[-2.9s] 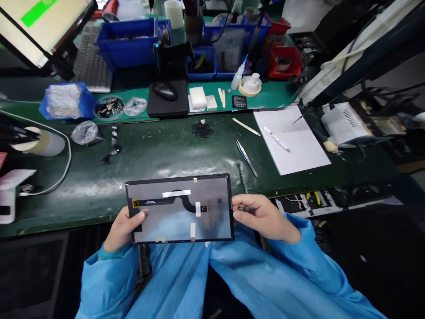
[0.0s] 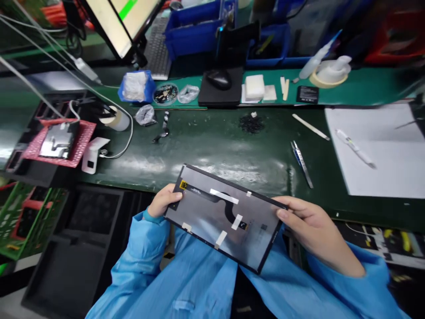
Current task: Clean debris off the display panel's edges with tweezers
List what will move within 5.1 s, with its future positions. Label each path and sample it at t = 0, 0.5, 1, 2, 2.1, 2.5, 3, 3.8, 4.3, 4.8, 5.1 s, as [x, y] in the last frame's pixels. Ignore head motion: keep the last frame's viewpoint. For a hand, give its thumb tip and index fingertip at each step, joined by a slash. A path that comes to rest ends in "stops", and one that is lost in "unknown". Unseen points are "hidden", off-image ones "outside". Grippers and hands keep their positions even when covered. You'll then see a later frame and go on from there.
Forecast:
silver-backed display panel: [222, 216] [220, 209] [197, 173] [190, 124] [191, 124] [194, 137] [193, 139] [194, 139] [191, 136] [192, 130] [190, 129]
left hand: [184, 196]/[184, 202] [177, 193]/[190, 198] [210, 153]/[223, 148] [193, 111]/[214, 126] [195, 112]/[216, 127] [222, 110]/[231, 110] [225, 110]/[234, 108] [220, 116]/[229, 115] [214, 117]/[221, 118] [210, 113]/[218, 112] [210, 113]/[222, 114]
right hand: [273, 211]/[263, 203] [266, 201]/[262, 200] [245, 182]/[238, 183] [228, 136]/[226, 142] [229, 137]/[228, 144] [225, 150]/[229, 153] [225, 145]/[228, 151] [227, 145]/[230, 149] [228, 147]/[230, 149] [229, 146]/[223, 147] [233, 150]/[228, 151]

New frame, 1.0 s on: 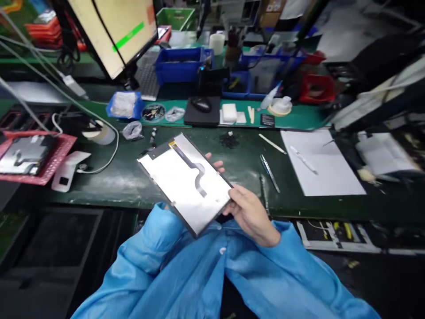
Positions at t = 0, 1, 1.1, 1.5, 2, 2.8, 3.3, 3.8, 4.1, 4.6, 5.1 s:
silver-backed display panel: [187, 183] [179, 140] [179, 140] [182, 152] [181, 153] [182, 153] [180, 150] [181, 145] [178, 144] stops
left hand: [198, 165]/[209, 161] [181, 129]/[199, 142] [183, 130]/[201, 143] [205, 129]/[213, 129] [208, 129]/[215, 128] [204, 134]/[212, 133] [199, 134]/[205, 135] [196, 131]/[203, 131] [196, 131]/[206, 132] stops
right hand: [228, 189]/[223, 190] [212, 150]/[211, 156] [213, 151]/[212, 157] [209, 163]/[213, 165] [209, 158]/[212, 163] [211, 158]/[214, 162] [212, 160]/[214, 161] [213, 159]/[208, 160] [216, 163]/[212, 163] [217, 165]/[216, 165] [217, 166]/[218, 166]

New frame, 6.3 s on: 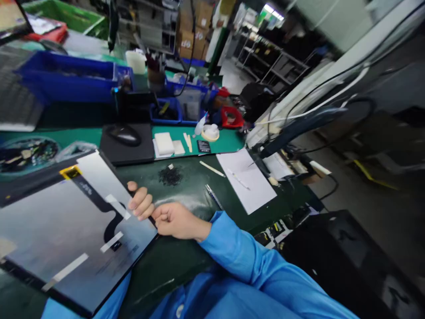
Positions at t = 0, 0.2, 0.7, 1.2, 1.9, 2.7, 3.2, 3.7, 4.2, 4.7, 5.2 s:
silver-backed display panel: [83, 232] [84, 229] [76, 227] [83, 226] [78, 219] [74, 217] [68, 216] [70, 217] [70, 216] [71, 215] [75, 213]
left hand: [125, 182]/[129, 189] [129, 187]/[128, 187] [127, 186]/[128, 187] [127, 183]/[129, 187] [120, 184]/[135, 188] [112, 188]/[133, 188] unknown

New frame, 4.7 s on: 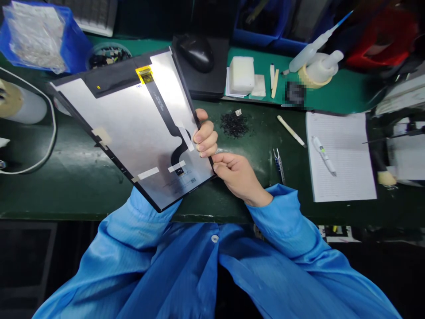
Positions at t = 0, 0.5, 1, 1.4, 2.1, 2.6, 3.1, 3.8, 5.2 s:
silver-backed display panel: [142, 130] [145, 130] [143, 129] [141, 127] [142, 126] [149, 132] [165, 121] [158, 125] [161, 112]
metal tweezers: [279, 166] [279, 166] [279, 166] [279, 166] [279, 166] hidden hidden [278, 160] [222, 160]
left hand: [182, 116]/[203, 106] [183, 117]/[203, 106] [183, 116]/[202, 107] [180, 118]/[200, 111] [183, 117]/[200, 114] [174, 113]/[190, 109] [165, 110]/[206, 114] [164, 105]/[206, 119] [185, 109]/[206, 119]
right hand: [213, 169]/[210, 170] [214, 170]/[211, 171] [213, 170]/[210, 171] [214, 172]/[212, 171] [214, 172]/[208, 170] [210, 175]/[201, 163] [218, 170]/[209, 152] [263, 158]/[267, 154] [224, 161]/[212, 159]

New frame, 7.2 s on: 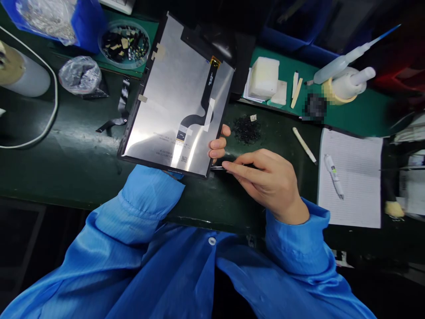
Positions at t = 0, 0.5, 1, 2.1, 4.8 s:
silver-backed display panel: hidden hidden [179, 99] [184, 110] [160, 119]
metal tweezers: [231, 167] [231, 167] [231, 167] [232, 170] [270, 158]
right hand: [234, 169]/[223, 168] [236, 166]/[224, 166] [233, 169]/[222, 166] [232, 171]/[219, 169] [237, 173]/[235, 174]

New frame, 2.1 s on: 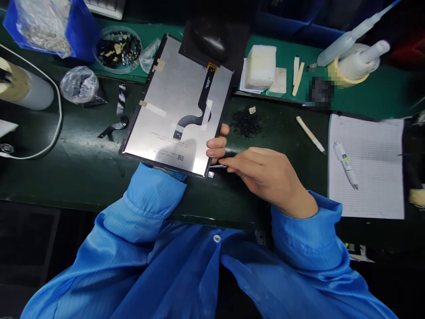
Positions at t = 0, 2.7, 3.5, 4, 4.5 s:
silver-backed display panel: [179, 109] [151, 121] [149, 112] stops
metal tweezers: [230, 166] [269, 151] stops
left hand: [202, 115]/[223, 124] [198, 119]/[217, 126] [208, 135]/[223, 132] unknown
right hand: [231, 167]/[218, 165] [235, 169]/[233, 170] [231, 170]/[233, 172] [234, 167]/[229, 170] [232, 169]/[226, 169]

